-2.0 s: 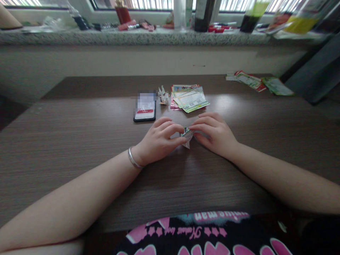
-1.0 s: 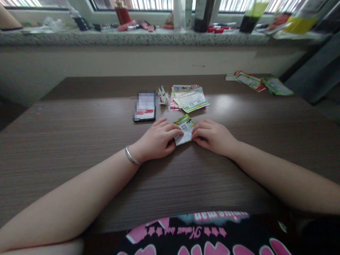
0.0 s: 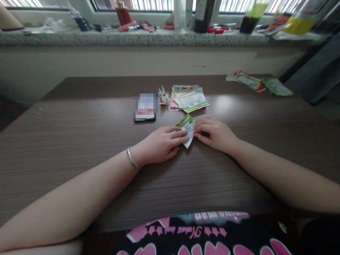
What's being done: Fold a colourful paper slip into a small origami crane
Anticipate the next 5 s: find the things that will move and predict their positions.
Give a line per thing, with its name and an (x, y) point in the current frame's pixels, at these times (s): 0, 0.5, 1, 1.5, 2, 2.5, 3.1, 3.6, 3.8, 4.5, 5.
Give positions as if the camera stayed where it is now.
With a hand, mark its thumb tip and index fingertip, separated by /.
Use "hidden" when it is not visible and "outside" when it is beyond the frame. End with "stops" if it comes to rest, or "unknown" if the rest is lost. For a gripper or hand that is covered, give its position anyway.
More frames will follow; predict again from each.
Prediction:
left hand: (178, 147)/(191, 140) (179, 146)/(191, 141) (180, 150)/(194, 144) (182, 150)/(192, 145) (182, 150)/(193, 144) (182, 150)/(193, 145) (183, 150)/(195, 144) (184, 149)/(195, 144) (184, 149)/(193, 142) (184, 148)/(192, 141) (184, 145)/(187, 125)
right hand: (195, 136)/(194, 135) (196, 132)/(198, 131) (198, 129)/(198, 128) (199, 128)/(199, 128) (204, 132)/(196, 129) (201, 136)/(196, 130) (197, 129)/(196, 127) (199, 130)/(201, 133) (200, 131)/(203, 134) (195, 133)/(194, 124) (196, 135)/(197, 133)

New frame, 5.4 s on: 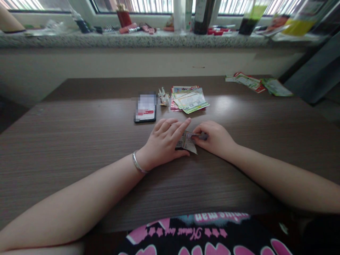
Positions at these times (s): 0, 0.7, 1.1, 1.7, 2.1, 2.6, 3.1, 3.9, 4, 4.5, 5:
green and white folded paper slip: (187, 141) (186, 139) (185, 133) (184, 134) (183, 134) (185, 135) (186, 135) (188, 135) (188, 133) stops
left hand: (189, 154)/(189, 120) (184, 145)/(191, 121) (187, 141)/(190, 122) (189, 139)/(187, 135) (189, 139)/(188, 132) (187, 136)/(189, 135) (189, 139)/(189, 134) (187, 136)/(188, 135) (186, 136)/(188, 136) (188, 138)/(188, 138) (187, 138)/(186, 140)

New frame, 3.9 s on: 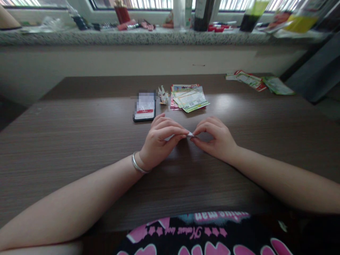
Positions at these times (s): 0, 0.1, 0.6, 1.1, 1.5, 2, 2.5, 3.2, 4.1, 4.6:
left hand: (186, 136)/(188, 135) (186, 135)/(187, 135) (188, 138)/(188, 138) (187, 138)/(186, 140) (187, 138)/(185, 141) (187, 140)/(186, 142) (187, 142)/(185, 145) (186, 142)/(185, 146) (186, 142)/(185, 143) (176, 133)/(182, 134)

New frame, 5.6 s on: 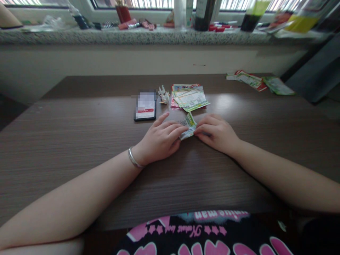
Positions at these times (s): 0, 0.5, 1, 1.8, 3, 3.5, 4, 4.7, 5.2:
green and white folded paper slip: (189, 127) (187, 127) (188, 130) (187, 130) (190, 130) (190, 129) (188, 129) (187, 133) (187, 140)
left hand: (180, 140)/(188, 130) (179, 142)/(187, 137) (180, 146)/(189, 145) (180, 148)/(194, 145) (183, 155)/(195, 144) (185, 153)/(192, 143) (183, 149)/(189, 140) (185, 145)/(185, 125) (188, 151)/(191, 119)
right hand: (197, 134)/(196, 134) (198, 135)/(197, 136) (197, 136)/(195, 136) (197, 129)/(197, 128) (198, 127)/(201, 123) (200, 128)/(200, 125) (199, 131)/(198, 129) (200, 131)/(197, 122) (197, 131)/(195, 122)

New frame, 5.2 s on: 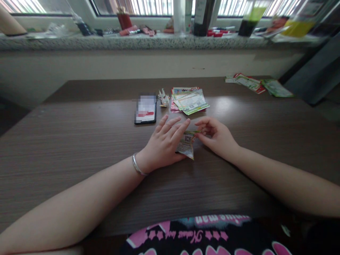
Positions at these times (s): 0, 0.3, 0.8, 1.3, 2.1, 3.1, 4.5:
green and white folded paper slip: (187, 143) (187, 142) (182, 136) (183, 138) (184, 138) (186, 136) (189, 139)
left hand: (188, 154)/(190, 123) (188, 150)/(191, 128) (189, 143)/(185, 133) (191, 145)/(186, 137) (188, 140)/(186, 136) (188, 140)/(185, 136) (189, 143)/(187, 139)
right hand: (196, 135)/(195, 126) (195, 136)/(197, 132) (193, 140)/(193, 134) (191, 141)/(191, 139) (193, 140)/(191, 137) (194, 138)/(192, 137) (194, 143)/(190, 139)

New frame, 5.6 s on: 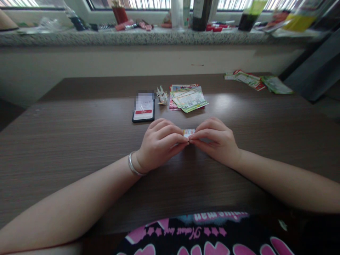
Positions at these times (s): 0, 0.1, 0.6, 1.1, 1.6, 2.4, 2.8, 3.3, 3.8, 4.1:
green and white folded paper slip: (189, 135) (189, 135) (189, 137) (191, 140) (193, 140) (192, 140) (191, 135) (190, 134) stops
right hand: (192, 142)/(190, 140) (192, 142)/(190, 140) (192, 141)/(193, 140) (192, 142)/(194, 142) (194, 139)/(197, 140) (192, 140)/(193, 140) (192, 142)/(193, 142) stops

